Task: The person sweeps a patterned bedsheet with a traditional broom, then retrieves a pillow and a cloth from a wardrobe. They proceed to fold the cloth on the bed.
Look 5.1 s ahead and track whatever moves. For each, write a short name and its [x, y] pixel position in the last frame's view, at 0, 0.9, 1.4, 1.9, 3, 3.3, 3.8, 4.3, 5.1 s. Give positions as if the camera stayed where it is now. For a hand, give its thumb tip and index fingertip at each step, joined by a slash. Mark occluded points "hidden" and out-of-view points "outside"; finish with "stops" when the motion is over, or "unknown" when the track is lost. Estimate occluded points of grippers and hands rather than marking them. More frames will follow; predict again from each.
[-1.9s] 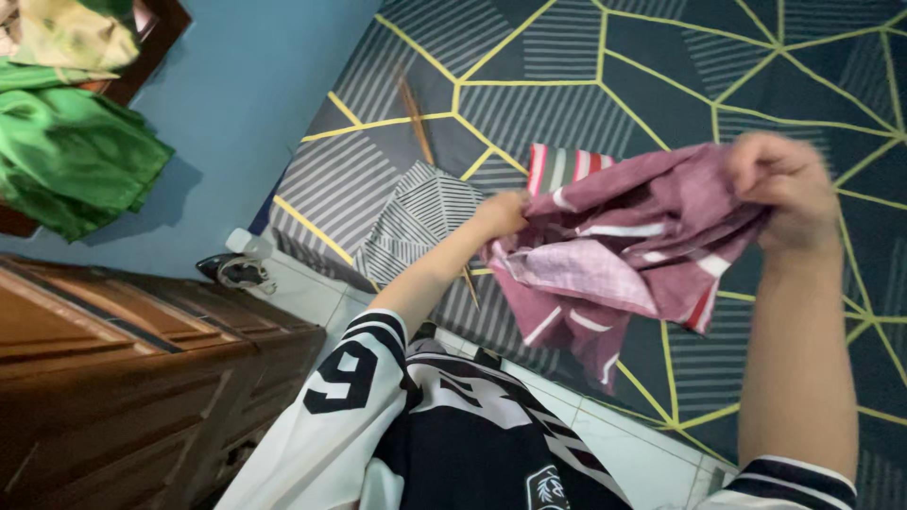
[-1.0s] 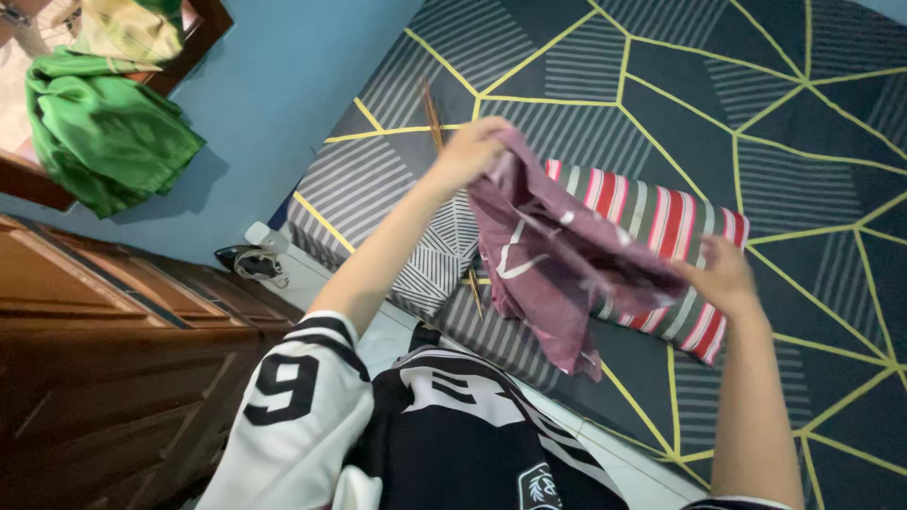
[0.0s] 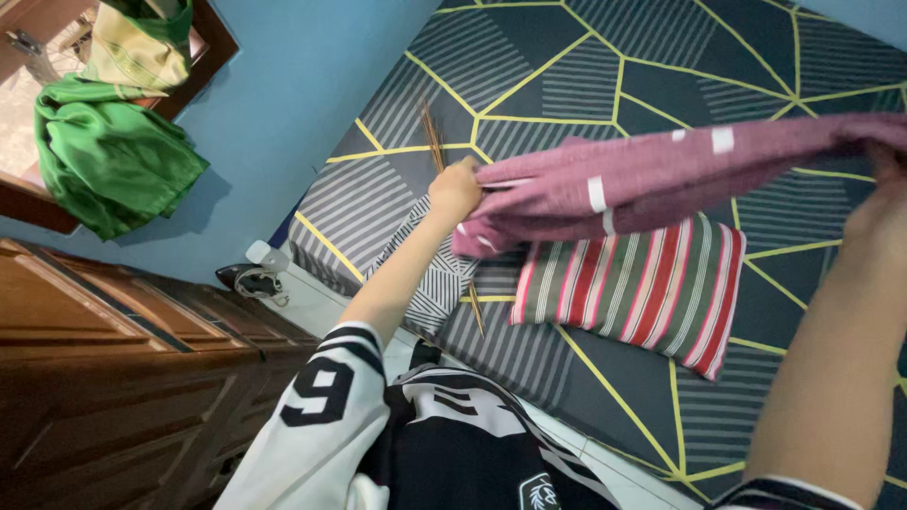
mauve pillowcase with white lines: [638, 181] [570, 119] [576, 90] [536, 188] [534, 189] [526, 180] [537, 178] [539, 190] [533, 188]
red and green striped pillow: [631, 283] [631, 283] [631, 283] [631, 283] [585, 262] [553, 256] [602, 253] [593, 242] [572, 245]
left hand: [483, 186]/[476, 172] [410, 5]/outside [422, 161]/[440, 140] [456, 240]/[449, 224] [467, 209]/[466, 205] [455, 209]/[457, 205] [481, 223]/[483, 206] [468, 216]/[470, 208] [506, 262]/[506, 252]
right hand: [872, 140]/[860, 119] [777, 34]/[777, 23] [707, 134]/[748, 116] [617, 250]/[644, 206] [557, 262]/[557, 263] [559, 215]/[561, 217] [600, 242]/[622, 227] [559, 278]/[563, 259] [523, 221]/[529, 215]

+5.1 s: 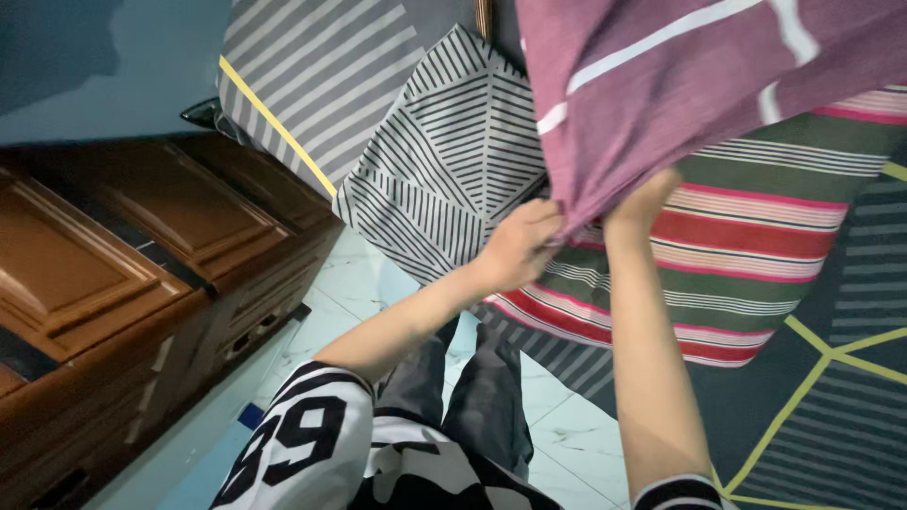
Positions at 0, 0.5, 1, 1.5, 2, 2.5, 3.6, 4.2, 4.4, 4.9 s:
mauve pillowcase with white lines: [673, 71] [683, 56] [595, 88] [673, 140] [671, 152] [668, 135] [634, 95] [756, 3] [850, 182] [650, 434]
red and green striped pillow: [709, 234] [668, 223] [688, 258] [632, 300] [642, 274] [630, 269] [591, 267] [650, 299] [810, 403] [863, 389]
left hand: [556, 241]/[562, 223] [671, 168]/[679, 106] [869, 130]/[880, 128] [797, 268]/[828, 256] [530, 219]/[533, 183] [484, 208]/[482, 184] [451, 207]/[465, 197] [430, 157]/[465, 161] [494, 193]/[531, 177] [663, 144]/[666, 113]
right hand: [622, 145]/[641, 129] [749, 241]/[831, 226] [735, 284]/[791, 260] [733, 228]/[773, 219] [603, 315]/[633, 314] [605, 307]/[592, 287] [763, 190]/[763, 164] [873, 342]/[838, 312] outside outside

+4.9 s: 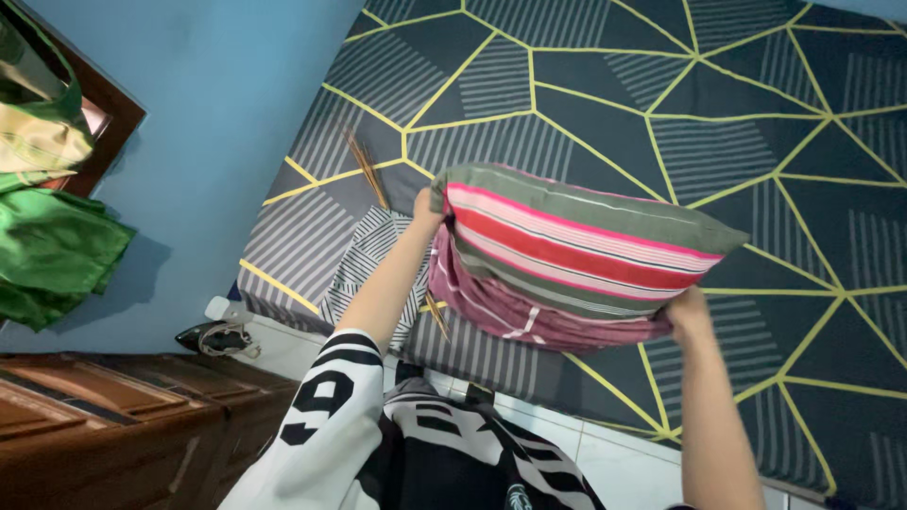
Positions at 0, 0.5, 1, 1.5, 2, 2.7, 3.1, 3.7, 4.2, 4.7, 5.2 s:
mauve pillowcase with white lines: [531, 320] [516, 319] [581, 313] [580, 299] [586, 280] [646, 117] [585, 199] [550, 300] stops
red and green striped pillow: [574, 244] [580, 267] [618, 249] hidden hidden hidden hidden hidden hidden hidden hidden
left hand: [453, 187]/[452, 183] [465, 207]/[462, 203] [461, 155]/[469, 171] [431, 154]/[434, 165] [373, 137]/[389, 143] outside [442, 256]/[446, 249] [420, 341]/[421, 332] [438, 337]/[442, 336] [468, 325]/[469, 315] [468, 319]/[466, 311]
right hand: [665, 279]/[661, 274] [685, 287]/[682, 289] [831, 270]/[834, 266] [799, 317]/[811, 290] [893, 314]/[864, 311] [892, 167]/[891, 151] [720, 329]/[718, 325] [620, 412]/[619, 410] [624, 393]/[612, 382] [585, 378]/[599, 357] [585, 356]/[595, 351]

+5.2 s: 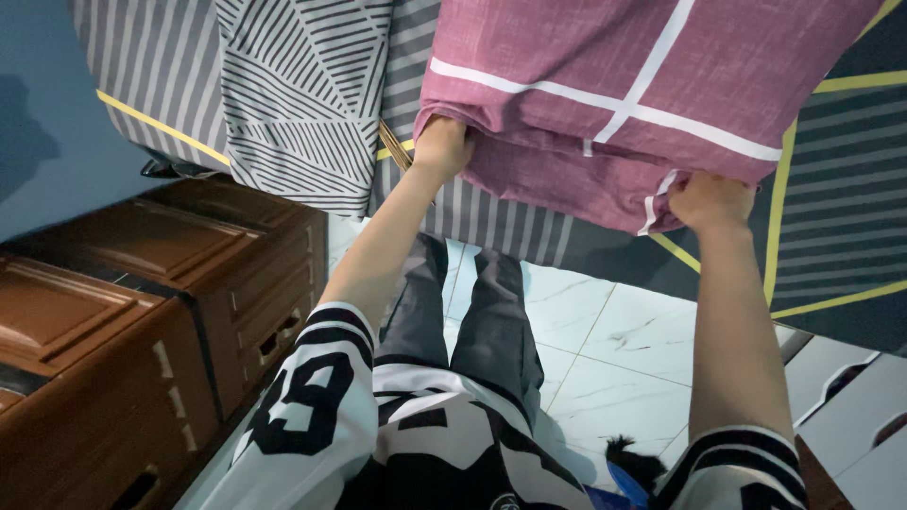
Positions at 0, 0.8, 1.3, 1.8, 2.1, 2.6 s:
mauve pillowcase with white lines: [624, 88] [627, 76] [684, 53] [678, 32] [671, 45] [630, 90]
left hand: [471, 137]/[469, 120] [576, 193]/[591, 177] [471, 134]/[470, 97] [475, 93]/[476, 88] [492, 79]/[495, 75] [460, 206]/[465, 194]
right hand: [674, 186]/[697, 172] [655, 234]/[661, 224] [773, 209]/[825, 195] [753, 162]/[789, 154] [725, 165]/[757, 151] [647, 286]/[665, 266]

